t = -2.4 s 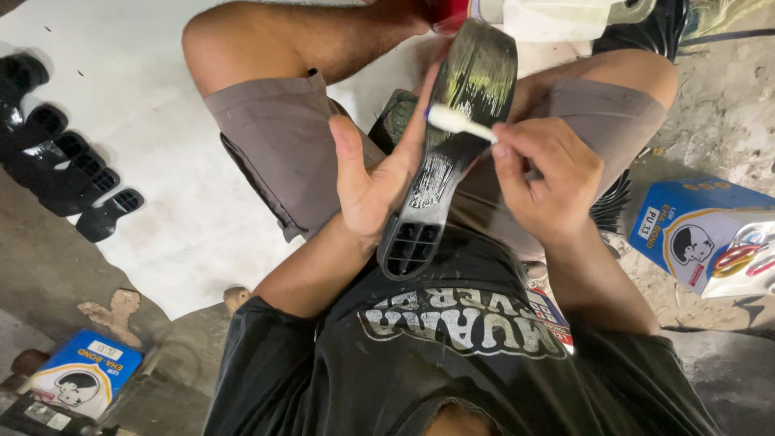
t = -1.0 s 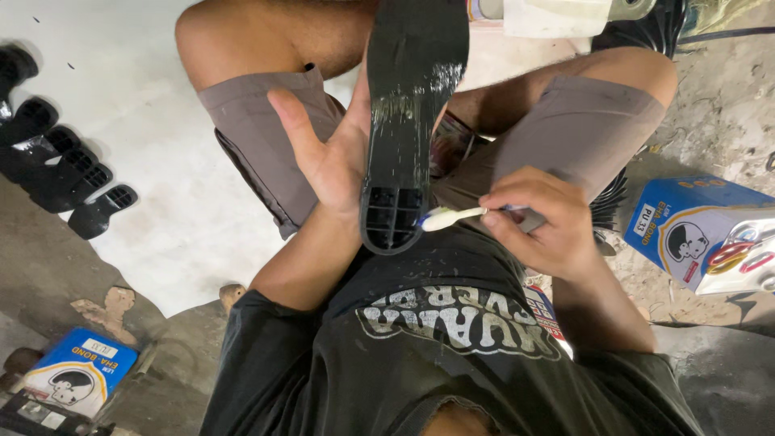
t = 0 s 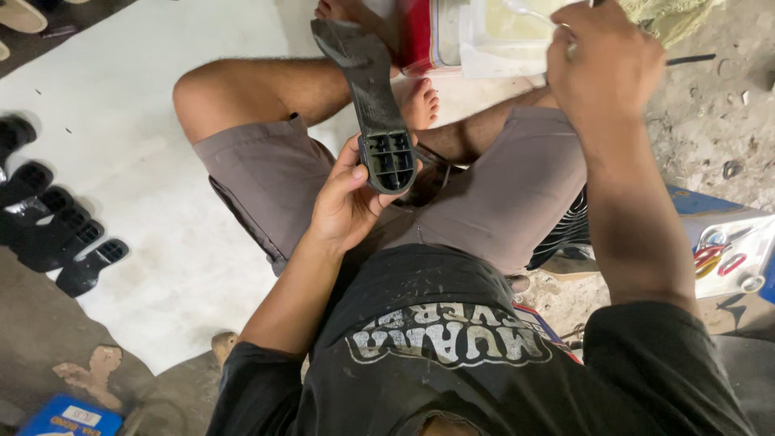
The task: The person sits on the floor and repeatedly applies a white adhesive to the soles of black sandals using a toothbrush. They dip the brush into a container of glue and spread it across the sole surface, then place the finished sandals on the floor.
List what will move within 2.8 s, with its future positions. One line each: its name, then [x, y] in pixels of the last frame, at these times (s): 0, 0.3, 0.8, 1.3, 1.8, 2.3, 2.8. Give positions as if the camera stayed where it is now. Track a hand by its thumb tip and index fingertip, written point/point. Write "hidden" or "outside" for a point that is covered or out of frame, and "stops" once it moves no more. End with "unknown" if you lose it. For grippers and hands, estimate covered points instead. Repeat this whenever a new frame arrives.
white and blue toothbrush: [547, 19] [514, 127] [470, 185] [472, 167] [454, 209] [445, 171] [501, 96]
black sandal sole: [373, 103] [373, 83] [349, 97] [292, 178] [363, 216] [289, 202] [151, 140]
left hand: [362, 166]/[382, 132] [367, 170]/[385, 128] [367, 193]/[367, 131] [404, 200]/[376, 131] [378, 168]/[368, 152] [403, 181]/[364, 116] [126, 173]/[122, 139]
right hand: [568, 45]/[560, 31] [517, 121]/[517, 109] [477, 182]/[478, 176] [479, 163]/[486, 160] [470, 186]/[473, 180] [458, 174]/[458, 165] [522, 126]/[525, 113]

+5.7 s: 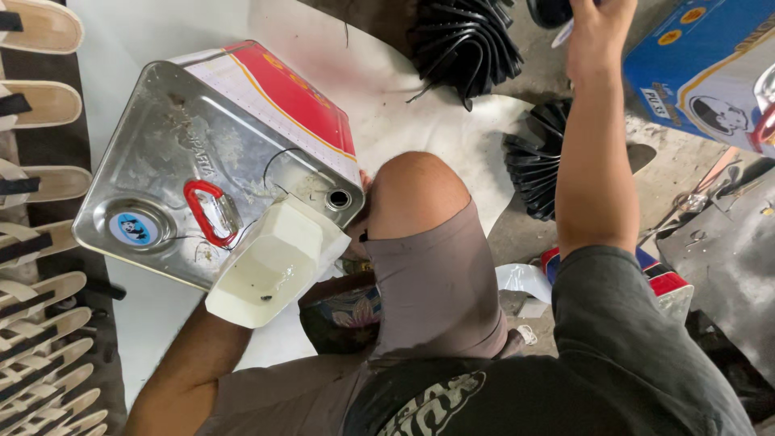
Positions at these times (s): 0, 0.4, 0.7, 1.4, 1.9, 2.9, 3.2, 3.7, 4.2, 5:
white and blue toothbrush: hidden [682, 26] [530, 79] [296, 34] outside [284, 235] [286, 203] [266, 54] [288, 200] [315, 216]
black sandal sole: hidden [524, 16] [381, 92] [284, 302] [185, 354] [277, 299] [287, 295] [287, 293] [284, 286] [284, 297]
left hand: [141, 380]/[105, 378] [145, 380]/[101, 389] [292, 328]/[189, 319] [238, 293]/[275, 241] [139, 374]/[137, 340] [189, 313]/[236, 227] [198, 311]/[251, 229] [210, 311]/[246, 237] [207, 319]/[259, 238] [207, 333]/[264, 256]

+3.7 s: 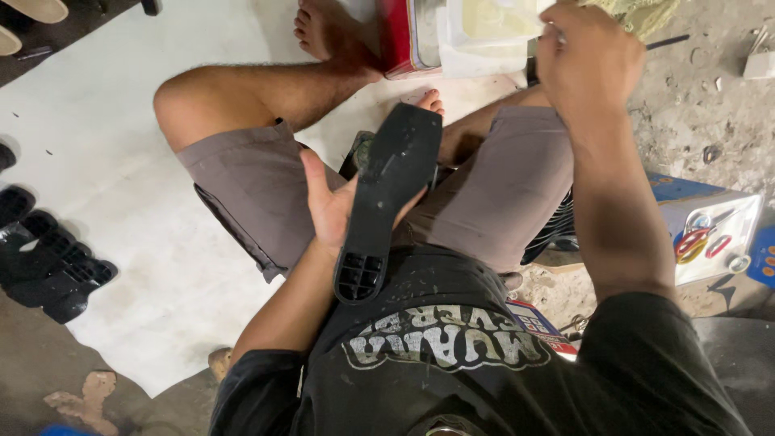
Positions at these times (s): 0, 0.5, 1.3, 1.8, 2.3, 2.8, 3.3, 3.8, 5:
white and blue toothbrush: [545, 24] [462, 128] [488, 156] [468, 193] [464, 202] [551, 50] [469, 159] [454, 187] [479, 160]
black sandal sole: [387, 196] [385, 189] [388, 197] [387, 191] [390, 176] [396, 197] [429, 172] [434, 161] [388, 103]
left hand: [292, 155]/[406, 125] [283, 161]/[396, 135] [277, 173]/[403, 152] [272, 172]/[392, 152] [285, 158]/[390, 140] [309, 174]/[396, 160] [323, 156]/[425, 133] [325, 161]/[420, 116] [392, 184]/[400, 120]
right hand: [556, 41]/[550, 31] [485, 151]/[484, 141] [504, 162]/[501, 149] [497, 187]/[491, 182] [498, 178]/[495, 178] [573, 73]/[567, 63] [483, 177]/[482, 169] [479, 186]/[480, 181] [460, 172]/[467, 145]

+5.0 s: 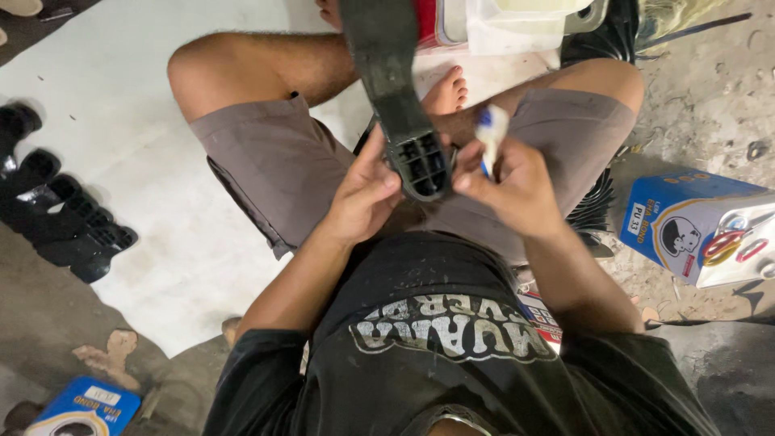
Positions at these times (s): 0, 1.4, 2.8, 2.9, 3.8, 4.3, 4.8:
white and blue toothbrush: [489, 148] [487, 183] [451, 184] [439, 186] [500, 85] [504, 123] [556, 96]
black sandal sole: [394, 85] [340, 89] [360, 236] [373, 239] [221, 175] hidden hidden
left hand: [396, 173]/[406, 104] [382, 191]/[376, 115] [384, 177]/[369, 158] [388, 179]/[372, 158] [216, 186]/[219, 162] [248, 130]/[227, 116] [427, 100]/[355, 46]
right hand: [469, 160]/[477, 131] [504, 170]/[508, 167] [468, 183]/[471, 179] [453, 187]/[457, 183] [530, 107]/[530, 91] [517, 137]/[521, 122] [571, 139]/[572, 126]

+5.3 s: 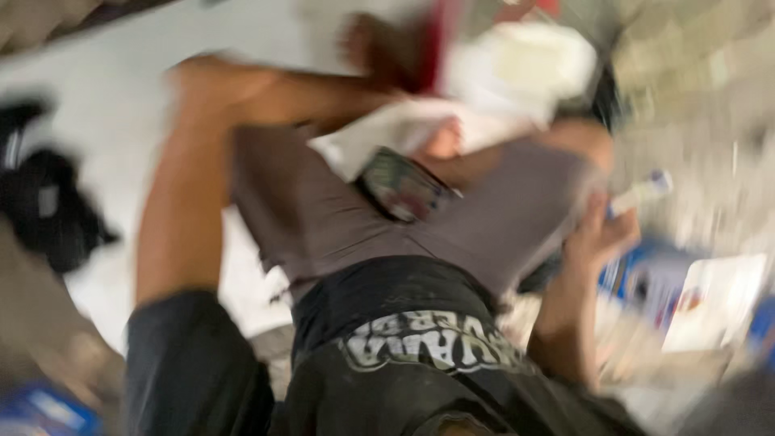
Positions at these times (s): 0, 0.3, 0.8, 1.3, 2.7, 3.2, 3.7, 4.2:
white and blue toothbrush: [630, 200] [524, 208] [527, 205] [548, 186] [536, 191] [555, 216] [616, 224] [629, 159]
stack of black sandal soles: hidden [676, 206] [676, 206] [676, 206] [574, 183] [575, 199] [623, 206] [607, 146]
left hand: [279, 89]/[232, 71] [233, 79]/[172, 83] [206, 112]/[153, 124] [194, 127]/[143, 142] [209, 89]/[153, 98] [220, 74]/[157, 74] [237, 81]/[188, 57] [253, 112]/[236, 87]
right hand: [592, 188]/[590, 197] [511, 208]/[511, 226] [508, 203]/[522, 209] [528, 163]/[546, 181] [513, 179]/[537, 193] [535, 194]/[551, 209] [574, 212]/[595, 222] [575, 174]/[605, 177]

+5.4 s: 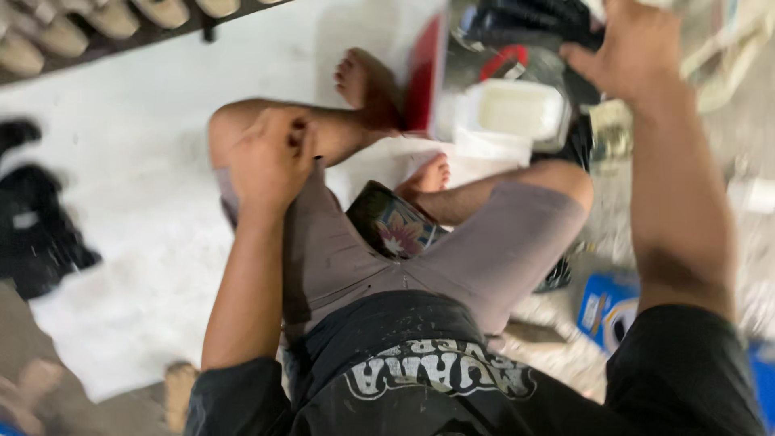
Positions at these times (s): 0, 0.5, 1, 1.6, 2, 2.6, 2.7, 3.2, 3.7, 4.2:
white and blue toothbrush: hidden hidden hidden [501, 177] [593, 149] [522, 114] [512, 107] [498, 166] [442, 236] [443, 240]
stack of black sandal soles: [539, 30] [539, 60] [539, 60] [539, 60] [539, 60] [539, 60] [539, 60] hidden hidden hidden
black sandal sole: hidden hidden hidden [429, 185] [482, 234] [385, 236] [375, 237] [376, 230] [416, 237] [401, 238]
left hand: [313, 123]/[303, 118] [340, 134]/[327, 127] [345, 142]/[329, 129] [403, 201]/[391, 159] [462, 291]/[482, 211] [373, 202]/[405, 188] [370, 212]/[396, 190] [367, 253]/[370, 175] [414, 279]/[407, 176] [398, 283]/[390, 176]

